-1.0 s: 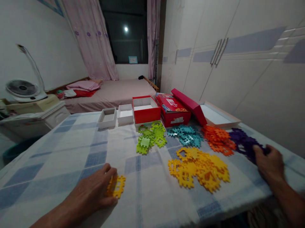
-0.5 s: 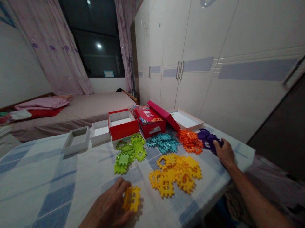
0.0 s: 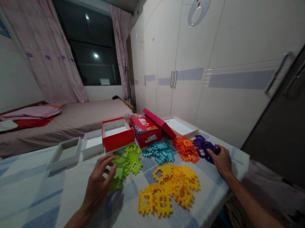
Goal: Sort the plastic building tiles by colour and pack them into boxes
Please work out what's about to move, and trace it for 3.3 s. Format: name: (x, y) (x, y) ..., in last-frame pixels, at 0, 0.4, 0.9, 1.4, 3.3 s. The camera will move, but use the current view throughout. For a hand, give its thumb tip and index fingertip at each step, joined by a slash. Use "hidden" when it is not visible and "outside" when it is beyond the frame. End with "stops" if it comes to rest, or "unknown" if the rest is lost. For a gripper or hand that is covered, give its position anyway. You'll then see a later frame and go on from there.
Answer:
bunch of purple tiles: hidden hidden hidden (191, 123) (175, 126)
left hand: (121, 168)/(122, 161) (107, 164)/(106, 162) (109, 164)/(108, 163) (110, 165)/(108, 164) unknown

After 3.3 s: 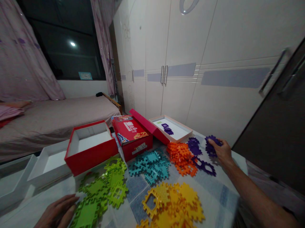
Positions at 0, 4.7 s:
bunch of purple tiles: (213, 146) (172, 131)
right hand: (209, 139)/(215, 139) (206, 167)/(208, 166)

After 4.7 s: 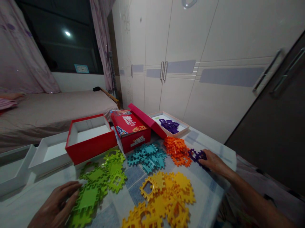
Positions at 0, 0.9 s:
right hand: (200, 159)/(202, 158) (193, 158)/(193, 147)

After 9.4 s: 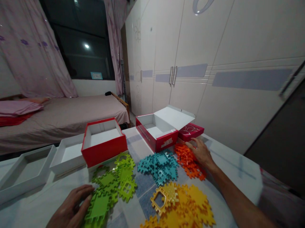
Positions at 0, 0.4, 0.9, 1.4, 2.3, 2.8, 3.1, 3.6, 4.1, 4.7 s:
bunch of orange tiles: (185, 150) (185, 149) (192, 146) (166, 118) (154, 131) (154, 131) hidden hidden hidden hidden
bunch of orange tiles: hidden hidden (179, 150) (179, 150) (182, 144) (174, 116) (156, 131) (156, 131) (156, 131) hidden
bunch of orange tiles: hidden hidden hidden (193, 167) (193, 167) (193, 167) (193, 167) (195, 164) (198, 155) (165, 124)
right hand: (188, 142)/(191, 139) (182, 150)/(187, 144) (189, 144)/(193, 143) (161, 112)/(168, 112) (182, 148)/(180, 144) (173, 115)/(172, 114) (180, 152)/(177, 137) (184, 169)/(179, 155) (196, 149)/(191, 147) (171, 110)/(171, 109)

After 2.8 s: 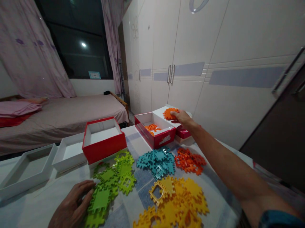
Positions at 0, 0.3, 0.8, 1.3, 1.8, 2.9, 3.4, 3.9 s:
bunch of orange tiles: (171, 114) (154, 129) (154, 129) (154, 129) hidden hidden hidden hidden
bunch of orange tiles: (190, 158) (190, 158) (191, 158) (194, 151) (163, 122) (155, 128) stops
small bunch of orange tiles: hidden hidden hidden (190, 164) (190, 164) (198, 162) (201, 160) (196, 165)
right hand: (171, 113)/(169, 112) (177, 148)/(175, 134) (181, 164)/(177, 151) (192, 145)/(188, 143) (168, 108)/(168, 107) (198, 156)/(203, 158) (201, 153)/(204, 155) (194, 164)/(196, 165)

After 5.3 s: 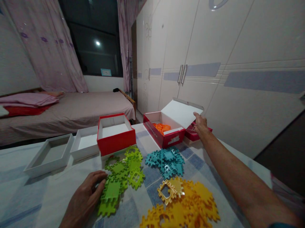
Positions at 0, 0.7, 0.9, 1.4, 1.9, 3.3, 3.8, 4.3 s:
red open box with white interior: (116, 134) (116, 134) (116, 134) (116, 134) (116, 134) (116, 134) (115, 133) (117, 118)
right hand: (193, 111)/(193, 113) (165, 132)/(164, 123) (160, 136)/(160, 125) (158, 130)/(162, 126) (163, 129)/(163, 128) (160, 132)/(160, 127) (128, 140)/(124, 128) (128, 125)/(135, 124)

